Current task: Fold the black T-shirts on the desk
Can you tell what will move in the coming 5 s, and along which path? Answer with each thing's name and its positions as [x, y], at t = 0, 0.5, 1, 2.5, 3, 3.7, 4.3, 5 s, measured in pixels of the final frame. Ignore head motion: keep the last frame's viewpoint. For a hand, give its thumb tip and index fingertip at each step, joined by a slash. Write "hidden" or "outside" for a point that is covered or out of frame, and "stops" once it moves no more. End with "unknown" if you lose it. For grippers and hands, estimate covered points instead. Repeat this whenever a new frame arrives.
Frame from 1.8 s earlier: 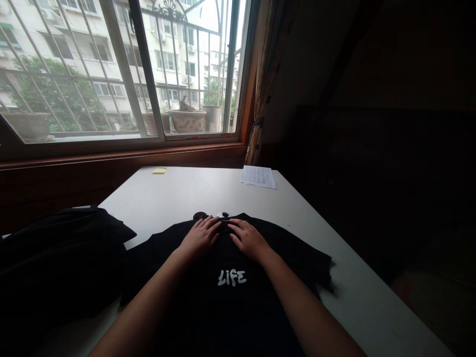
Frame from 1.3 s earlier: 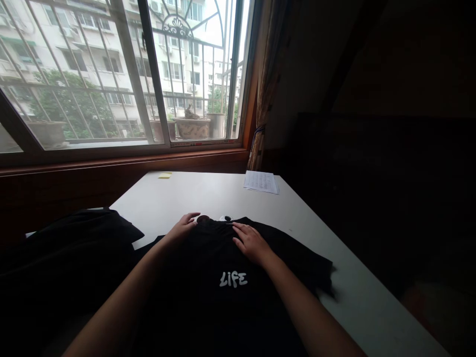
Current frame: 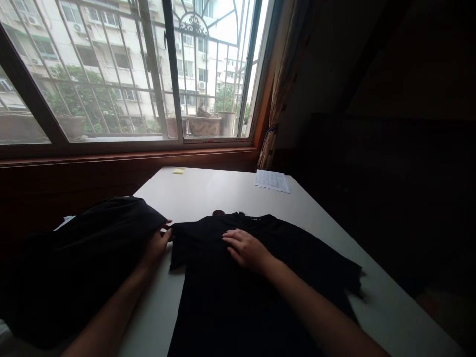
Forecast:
black T-shirt with white LIFE print: [254, 297] [253, 295] [254, 294] [243, 290] [236, 278] [232, 262] [231, 259] [234, 265]
left hand: [173, 227]/[173, 222] [178, 233]/[179, 224] [169, 234]/[175, 225] [198, 242]/[195, 228] [204, 222]/[190, 214] [200, 211]/[190, 203] [200, 208]/[191, 200] [196, 209]/[193, 201]
right hand: [229, 250]/[222, 239] [187, 296]/[181, 267] [185, 312]/[175, 284] [270, 229]/[267, 220] [263, 220]/[262, 211] unknown

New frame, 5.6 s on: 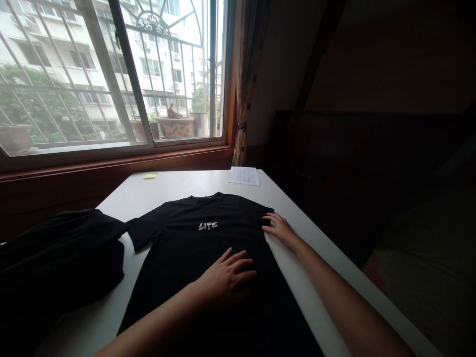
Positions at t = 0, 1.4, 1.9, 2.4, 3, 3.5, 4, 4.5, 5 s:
black T-shirt with white LIFE print: [207, 264] [212, 260] [213, 260] [211, 261] [212, 261] stops
left hand: [248, 295]/[257, 275] [301, 336]/[303, 316] outside [255, 261]/[263, 262] [263, 239]/[269, 236] [265, 241]/[272, 235] [269, 238]/[270, 236] [271, 242]/[268, 244] [268, 231]/[266, 234]
right hand: [264, 226]/[263, 219] [265, 228]/[263, 227] [266, 225]/[264, 226] [272, 242]/[275, 244] [285, 269]/[284, 272] [287, 271]/[286, 274] [287, 276]/[288, 278] [293, 276]/[291, 280] [304, 303]/[302, 304]

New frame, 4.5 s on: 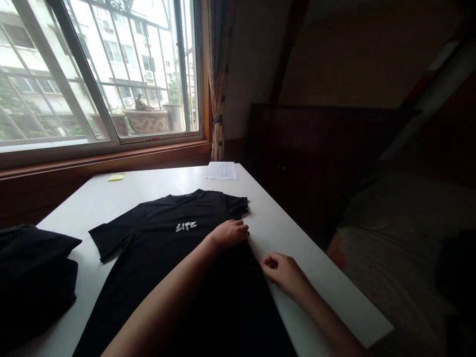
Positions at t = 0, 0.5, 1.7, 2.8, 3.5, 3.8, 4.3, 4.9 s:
black T-shirt with white LIFE print: [186, 263] [187, 262] [190, 259] [189, 275] [191, 275] [191, 271] [191, 268] [192, 267]
left hand: [245, 236]/[242, 238] [242, 225]/[241, 228] [235, 289]/[235, 287] outside outside [253, 315]/[248, 316] [252, 246]/[253, 248] [260, 249]/[253, 251]
right hand: [264, 267]/[263, 271] [273, 292]/[271, 294] [304, 318]/[299, 326] outside [329, 348]/[303, 331] [330, 345]/[313, 332] [334, 349]/[313, 338] [331, 350]/[316, 345]

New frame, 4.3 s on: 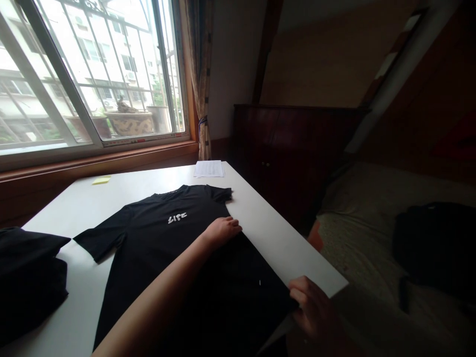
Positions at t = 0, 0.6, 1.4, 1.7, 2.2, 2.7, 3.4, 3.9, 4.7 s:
black T-shirt with white LIFE print: [181, 255] [183, 253] [186, 252] [186, 252] [186, 252] [186, 254] [186, 254] [191, 254] [191, 255]
left hand: [237, 231]/[238, 233] [244, 233]/[239, 236] [245, 231]/[242, 234] [248, 233]/[242, 236] [248, 230]/[243, 232] [248, 231]/[244, 234] [248, 229]/[247, 230] [243, 226]/[246, 225] [239, 222]/[239, 225]
right hand: [302, 302]/[285, 295] [299, 301]/[287, 300] [304, 299]/[288, 293] [302, 301]/[290, 302] [283, 281]/[277, 281] [297, 287]/[293, 294] [296, 287]/[297, 293] [305, 288]/[301, 292] [294, 279]/[290, 285]

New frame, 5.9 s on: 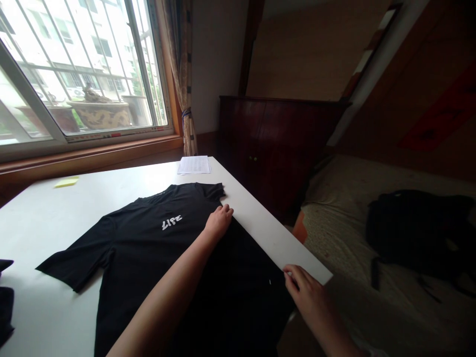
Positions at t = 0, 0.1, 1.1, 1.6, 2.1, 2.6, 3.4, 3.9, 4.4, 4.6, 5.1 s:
black T-shirt with white LIFE print: [181, 261] [181, 260] [183, 261] [185, 260] [192, 260] [185, 265] [138, 274] [139, 274] [145, 269] [148, 268] [156, 255]
left hand: [230, 215]/[231, 217] [230, 215]/[231, 217] [239, 242]/[243, 230] [242, 243]/[245, 229] [200, 264]/[207, 246] [117, 291]/[119, 271] [72, 248]/[84, 239] [96, 289]/[103, 267] [99, 286]/[106, 263] [101, 283]/[108, 260] [115, 258]/[122, 240]
right hand: [288, 275]/[283, 275] [288, 275]/[283, 275] [265, 258]/[255, 249] [266, 245]/[263, 249] [269, 243]/[268, 249] [267, 248]/[268, 251] [212, 312]/[211, 316] [209, 232]/[202, 233] [204, 222]/[199, 215] [206, 220]/[200, 215] [212, 216]/[208, 211]

